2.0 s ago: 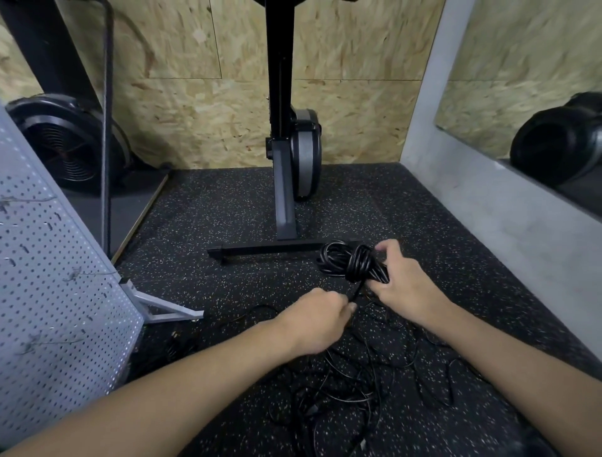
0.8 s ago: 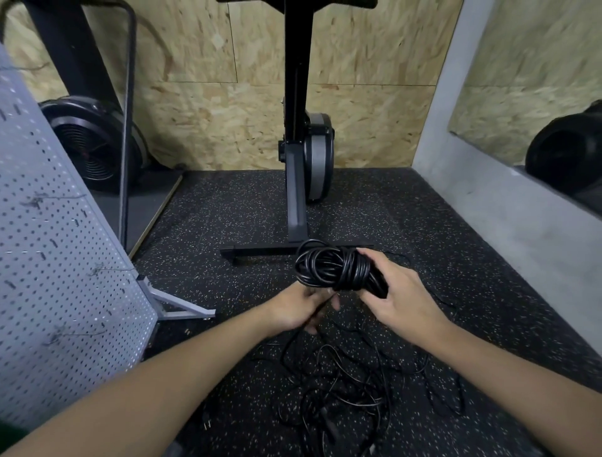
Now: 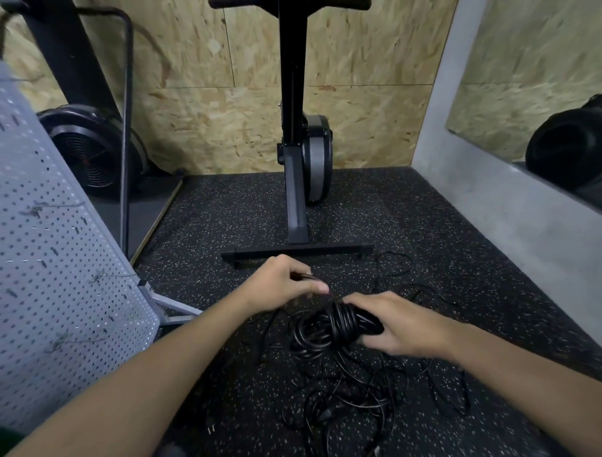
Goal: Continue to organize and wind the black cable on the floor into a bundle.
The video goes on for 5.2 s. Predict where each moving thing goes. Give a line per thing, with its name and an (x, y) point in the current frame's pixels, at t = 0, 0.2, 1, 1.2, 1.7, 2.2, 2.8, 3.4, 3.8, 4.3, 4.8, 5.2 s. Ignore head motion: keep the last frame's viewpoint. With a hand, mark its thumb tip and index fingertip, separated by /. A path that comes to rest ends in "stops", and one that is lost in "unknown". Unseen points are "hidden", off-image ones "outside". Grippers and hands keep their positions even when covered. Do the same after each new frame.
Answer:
bundled black cable: (334, 326) (328, 301) (364, 269) (368, 271) (367, 258) (365, 248) (353, 243) (349, 260) (352, 251) (352, 244) stops
left hand: (328, 287)/(305, 295) (324, 290)/(322, 303) (343, 294)/(343, 293) (357, 290)/(358, 273) (349, 263)/(340, 269) (353, 246)/(343, 262) (326, 236)/(311, 249) (323, 257)/(307, 259) (329, 255)/(325, 245) (324, 242)/(320, 242) (331, 252)/(323, 230) (340, 263)/(323, 223)
right hand: (354, 339)/(336, 313) (341, 326)/(332, 300) (382, 287)/(378, 240) (380, 289)/(376, 240) (380, 277)/(386, 225) (382, 271)/(381, 226) (372, 268)/(372, 224) (362, 288)/(355, 245) (359, 278)/(364, 237) (361, 271)/(368, 231) (360, 271)/(373, 235) (357, 269)/(371, 236)

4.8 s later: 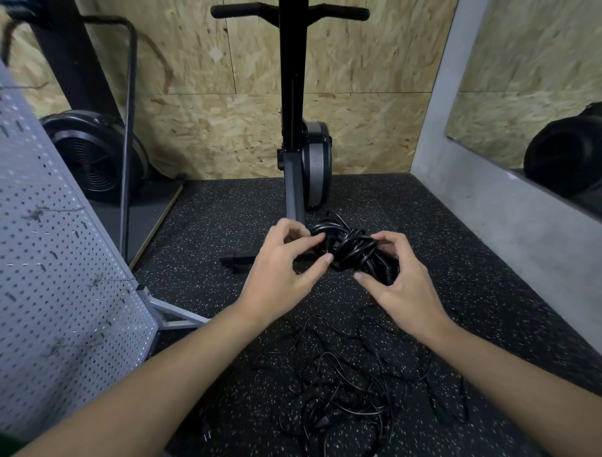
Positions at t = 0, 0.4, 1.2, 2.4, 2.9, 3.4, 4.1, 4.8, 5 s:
bundled black cable: (353, 250) (352, 249) (350, 257) (340, 283) (339, 299) (332, 315) (329, 307) (322, 318) (311, 308)
left hand: (328, 257)/(320, 236) (337, 268)/(320, 228) (323, 262)/(329, 244) (322, 279)/(321, 266) (319, 297)/(312, 288) (316, 313)/(311, 305) (311, 308)/(318, 292) (310, 345)/(311, 309) (301, 329)/(301, 294)
right hand: (357, 276)/(369, 241) (354, 274)/(367, 241) (359, 283)/(363, 248) (348, 309)/(349, 268) (347, 323)/(345, 285) (343, 333)/(338, 301) (343, 323)/(335, 289) (343, 321)/(335, 293) (331, 312)/(325, 284)

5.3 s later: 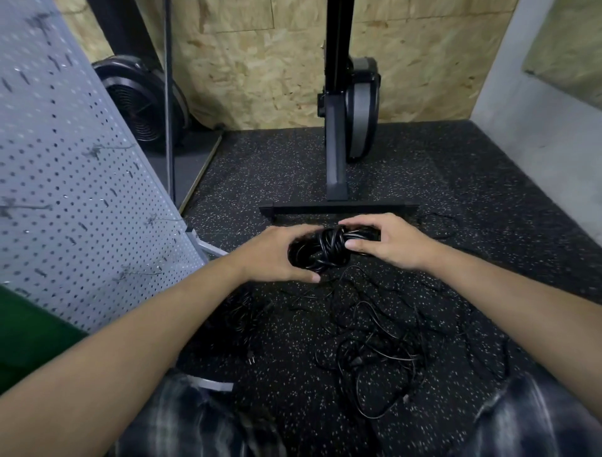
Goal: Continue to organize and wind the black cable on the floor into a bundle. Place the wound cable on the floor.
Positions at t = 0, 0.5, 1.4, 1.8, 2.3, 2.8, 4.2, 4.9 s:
bundled black cable: (329, 247) (269, 258) (233, 306) (249, 300) (249, 303) (239, 307) stops
black power cord: (370, 351) (370, 351) (370, 351) (370, 351) (370, 351) (370, 351) (359, 372) (363, 378)
left hand: (319, 279)/(324, 226) (261, 275)/(247, 257) (249, 318)/(224, 321) (249, 315)/(249, 293) (251, 312)/(241, 295) (284, 281)/(286, 256) (344, 403)/(358, 397) (353, 388)/(339, 371)
right hand: (345, 245)/(338, 225) (314, 258)/(318, 231) (285, 294)/(286, 271) (289, 297)/(289, 274) (289, 299)/(289, 276) (305, 284)/(304, 258) (365, 438)/(380, 430) (387, 431)/(387, 422)

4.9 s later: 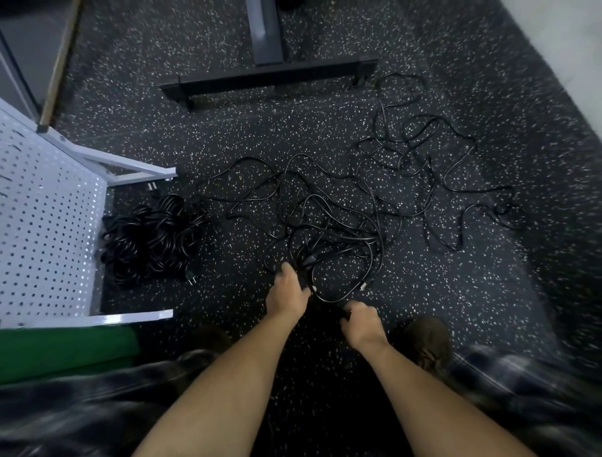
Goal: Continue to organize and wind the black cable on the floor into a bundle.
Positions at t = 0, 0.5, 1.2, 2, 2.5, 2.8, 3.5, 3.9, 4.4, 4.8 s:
black power cord: (320, 273) (324, 301) (318, 200) outside outside outside outside outside (336, 25) (315, 72)
left hand: (308, 287)/(292, 273) (311, 298)/(292, 288) (305, 190)/(303, 187) (323, 26)/outside outside outside (330, 110)/(363, 68) (318, 136)/(307, 156) outside/(298, 6) outside
right hand: (344, 319)/(345, 310) (336, 313)/(338, 297) (335, 190)/(328, 208) unknown

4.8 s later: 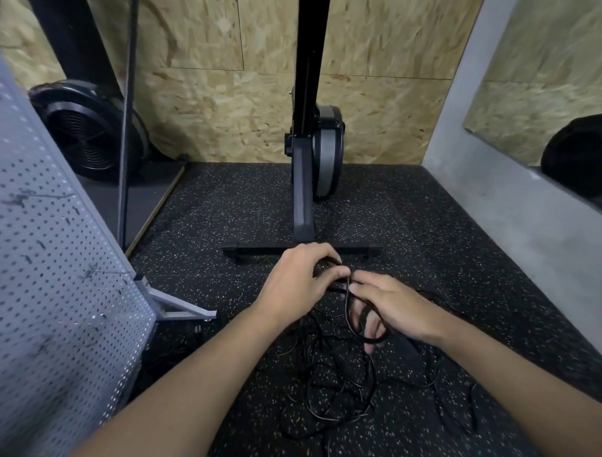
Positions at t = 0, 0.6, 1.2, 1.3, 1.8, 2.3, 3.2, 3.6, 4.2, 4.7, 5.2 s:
black power cord: (353, 292) (340, 288) (335, 261) (334, 263) (323, 270) (330, 282) (373, 239) (404, 234) (361, 288) (339, 296) (335, 291)
left hand: (349, 268)/(341, 266) (326, 267)/(323, 295) (307, 251)/(325, 255) (307, 252)/(327, 253) (293, 227)/(311, 240) (310, 253)/(313, 242) (345, 326)/(368, 321) (372, 321)/(360, 336) (355, 287)/(357, 247) (342, 280)/(331, 283) (328, 274)/(328, 292)
right hand: (348, 284)/(337, 287) (354, 296)/(359, 308) (353, 267)/(350, 275) (352, 270)/(348, 276) (335, 289)/(340, 302) (335, 302)/(346, 312) (362, 240)/(362, 260) (390, 231)/(385, 251) (363, 289)/(351, 307) (337, 313)/(345, 317) (348, 302)/(347, 295)

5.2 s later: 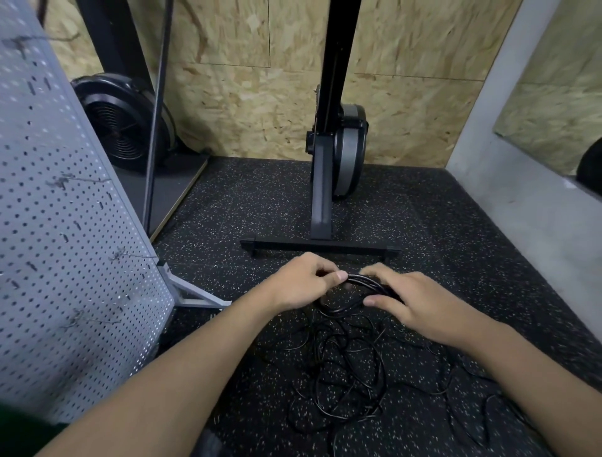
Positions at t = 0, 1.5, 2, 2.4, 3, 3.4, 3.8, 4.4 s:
black power cord: (353, 287) (377, 256) (413, 246) (379, 275) (355, 292) (353, 272) (353, 270) (349, 266)
left hand: (346, 271)/(345, 289) (322, 258)/(333, 263) (372, 301)/(363, 305) (372, 281)/(368, 258) (364, 278)/(355, 263) (330, 251)/(336, 263) (329, 252)/(333, 253) (317, 238)/(330, 236)
right hand: (365, 299)/(365, 292) (367, 267)/(366, 286) (407, 254)/(409, 267) (374, 279)/(380, 291) (354, 304)/(360, 308) (367, 287)/(365, 298) (359, 289)/(344, 273) (353, 283)/(359, 305)

